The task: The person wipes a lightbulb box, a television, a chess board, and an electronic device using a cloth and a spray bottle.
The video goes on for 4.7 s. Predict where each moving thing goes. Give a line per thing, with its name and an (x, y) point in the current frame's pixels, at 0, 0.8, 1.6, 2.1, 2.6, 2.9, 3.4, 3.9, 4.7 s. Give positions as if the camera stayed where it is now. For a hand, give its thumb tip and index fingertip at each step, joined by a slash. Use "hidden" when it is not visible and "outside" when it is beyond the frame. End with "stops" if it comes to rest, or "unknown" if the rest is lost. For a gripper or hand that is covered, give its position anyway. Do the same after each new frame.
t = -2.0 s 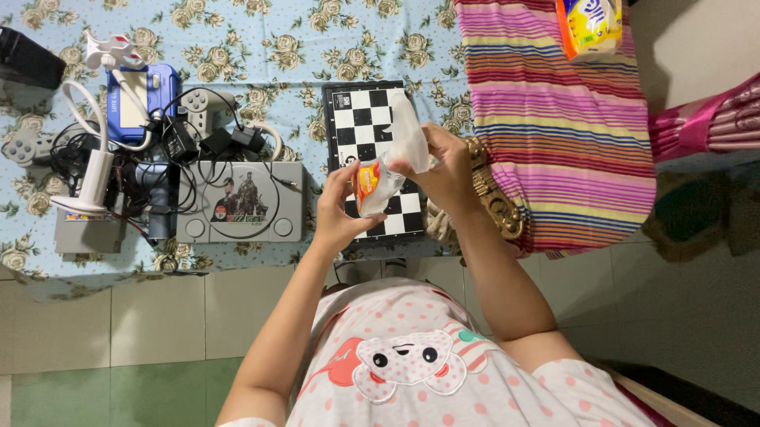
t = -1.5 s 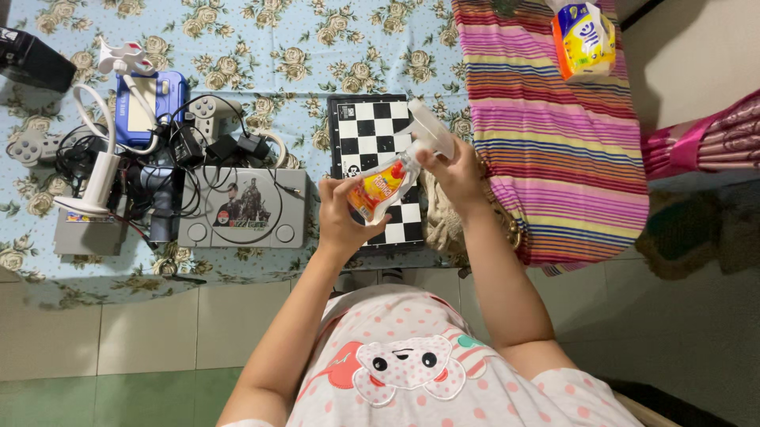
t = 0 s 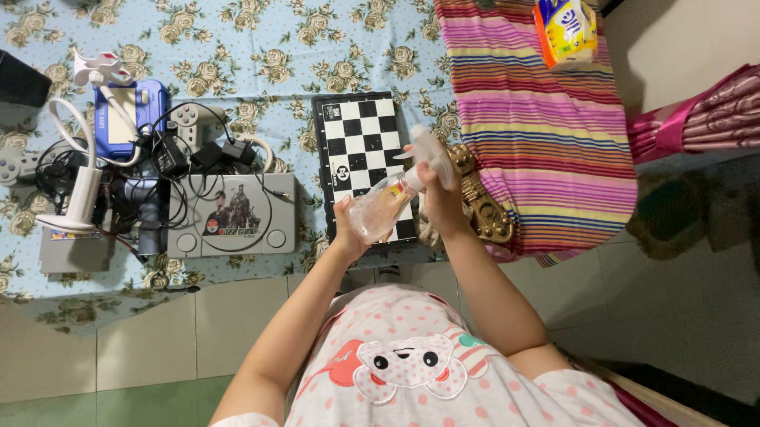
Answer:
clear spray bottle: (398, 192) (400, 218) (428, 248) (455, 258) (454, 148) (433, 134) (432, 121) stops
beige cloth: (427, 225) (427, 225) (427, 225) (427, 225) (427, 225) (427, 225) (439, 144) (346, 141) (388, 200)
left hand: (344, 194)/(391, 193) (312, 202)/(317, 195) (313, 209)/(319, 199) (326, 207)/(331, 197) (343, 193)/(348, 181) (355, 191)/(361, 180) (320, 217)/(323, 204) (339, 233)/(325, 214) (341, 233)/(323, 210)
right hand: (424, 165)/(415, 140) (386, 176)/(383, 184) (400, 218)/(398, 220) (427, 227)/(425, 227) (456, 125)/(465, 113) (425, 119)/(445, 104) (421, 222)/(419, 204) (392, 205)/(387, 180) (417, 245)/(393, 240)

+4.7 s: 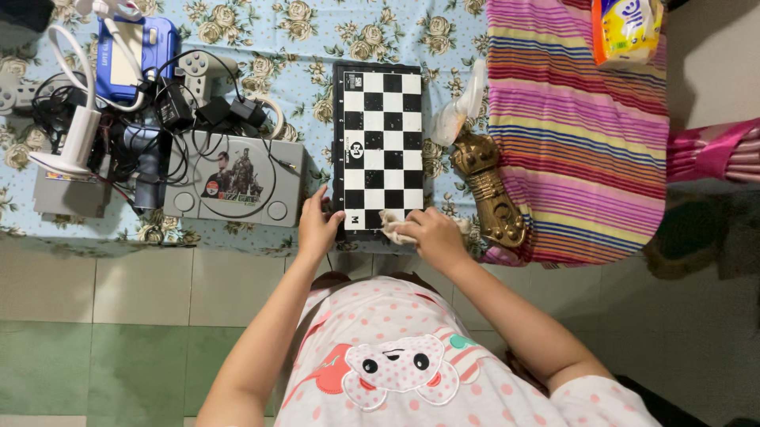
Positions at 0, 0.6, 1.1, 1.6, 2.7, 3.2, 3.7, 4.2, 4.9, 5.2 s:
beige cloth: (404, 228) (383, 180) (368, 170) (336, 169) (332, 233) (325, 245) (326, 223) (366, 248) (390, 204) (372, 136)
left hand: (341, 214)/(327, 187) (338, 213)/(333, 191) (338, 214)/(336, 190) (337, 218)/(332, 192) (328, 241)/(326, 208) (325, 237)/(328, 214) (332, 240)/(327, 215) (326, 238)/(318, 203) (348, 174)/(347, 141) (350, 172)/(347, 138)
right hand: (418, 239)/(395, 231) (389, 154)/(391, 136) (377, 170)/(368, 154) (351, 151)/(343, 139) (368, 230)/(351, 218) (350, 250)/(335, 242) (342, 189)/(333, 174) (395, 234)/(384, 223) (391, 202)/(376, 190) (376, 132)/(370, 117)

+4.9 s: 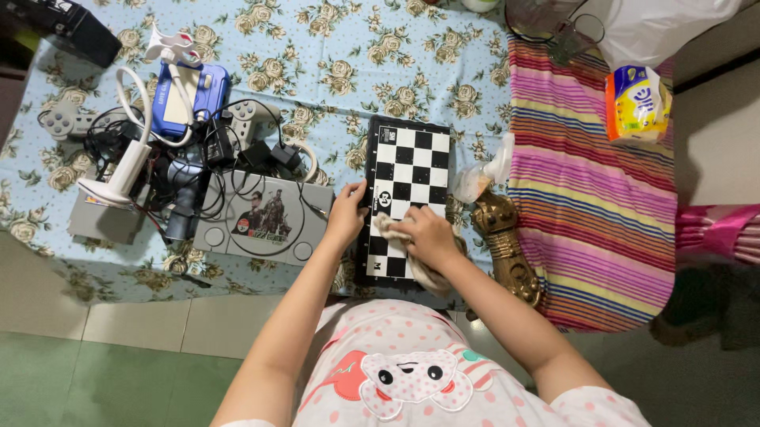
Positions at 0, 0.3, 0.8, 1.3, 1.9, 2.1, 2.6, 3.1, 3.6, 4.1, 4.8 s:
beige cloth: (416, 251) (407, 204) (400, 200) (395, 198) (385, 157) (384, 154) (390, 211) (391, 157) (397, 210) (397, 185) (415, 156)
right hand: (404, 241)/(390, 228) (395, 173)/(391, 159) (369, 174)/(368, 166) (367, 179)/(366, 169) (365, 121)/(369, 111) (371, 113)/(376, 104) (378, 191)/(376, 176) (381, 125)/(385, 114) (390, 184)/(389, 166) (395, 169)/(402, 150) (423, 119)/(431, 109)

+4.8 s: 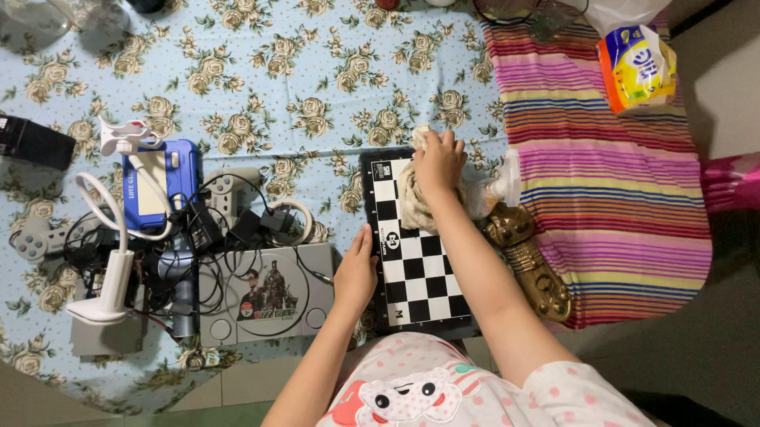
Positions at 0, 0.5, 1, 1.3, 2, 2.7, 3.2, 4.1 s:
beige cloth: (419, 190) (417, 263) (420, 198) (418, 199) (413, 213) (425, 232) (392, 206) (408, 183)
left hand: (372, 260)/(367, 227) (380, 247)/(377, 213) (395, 237)/(396, 210) (394, 240)/(396, 213) (391, 240)/(391, 213) (375, 238)/(364, 214) (379, 236)/(369, 215) (372, 232)/(362, 211)
right hand: (420, 150)/(426, 137) (419, 251)/(422, 223) (426, 163)/(422, 145) (421, 172)/(428, 152) (425, 189)/(425, 168) (433, 199)/(431, 179) (381, 184)/(374, 173) (415, 156)/(416, 140)

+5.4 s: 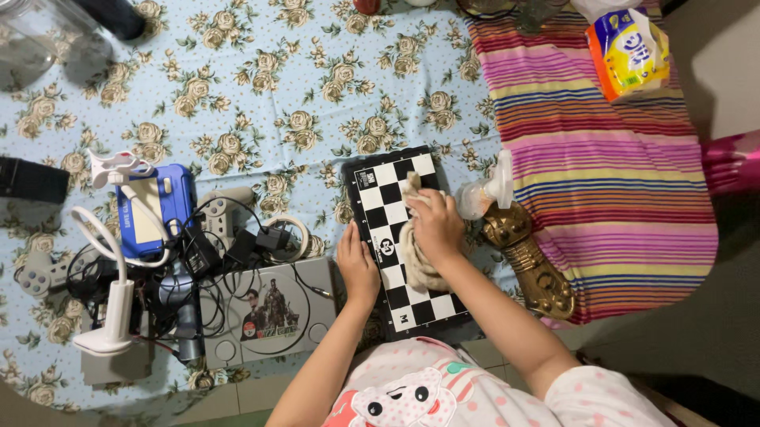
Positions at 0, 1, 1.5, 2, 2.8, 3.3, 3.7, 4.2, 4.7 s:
beige cloth: (419, 247) (449, 313) (454, 309) (485, 342) (506, 307) stops
folding chess board: (405, 242) (405, 242) (405, 242) (405, 242) (419, 235) (377, 256) (235, 310) (53, 353) (2, 319)
left hand: (362, 242)/(353, 222) (363, 246)/(355, 228) (384, 292)/(364, 276) (386, 292)/(359, 283) (410, 299)/(383, 296) (360, 365)/(328, 350) outside outside outside
right hand: (417, 215)/(406, 205) (444, 287)/(440, 276) (455, 267)/(459, 252) (470, 313)/(473, 298) (467, 288)/(476, 263) (422, 314)/(433, 271) (228, 391)/(250, 325) outside/(50, 398) outside

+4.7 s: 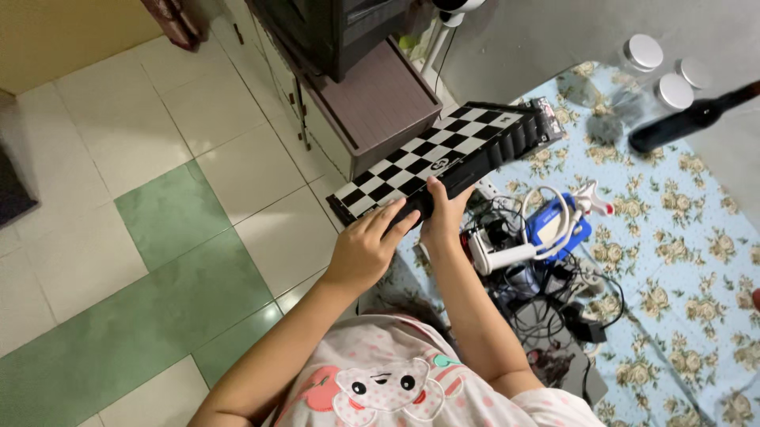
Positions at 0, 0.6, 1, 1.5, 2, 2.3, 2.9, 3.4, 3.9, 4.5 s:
folding chess board: (433, 160) (403, 94) (383, 73) (364, 75) (371, 75) (376, 78) (400, 34) stops
black battery: (544, 122) (544, 122) (544, 122) (544, 122) (544, 122) (544, 122) (544, 122) (532, 52) (523, 62) (518, 53)
left hand: (398, 235)/(414, 211) (322, 82)/(322, 91) (322, 57)/(327, 64) (314, 72)/(315, 69) (320, 68)/(320, 57) (326, 65)/(328, 56) (401, 65)/(411, 57) (513, 53)/(516, 36) (523, 39)/(525, 52) (522, 28)/(522, 33)
right hand: (432, 179)/(462, 164) (424, 101)/(413, 100) (387, 83)/(399, 89) (371, 93)/(388, 99) (372, 95)/(391, 95) (378, 96)/(398, 97) (442, 97)/(469, 96) (536, 61)/(555, 72) (556, 71)/(548, 65) (547, 87)/(539, 72)

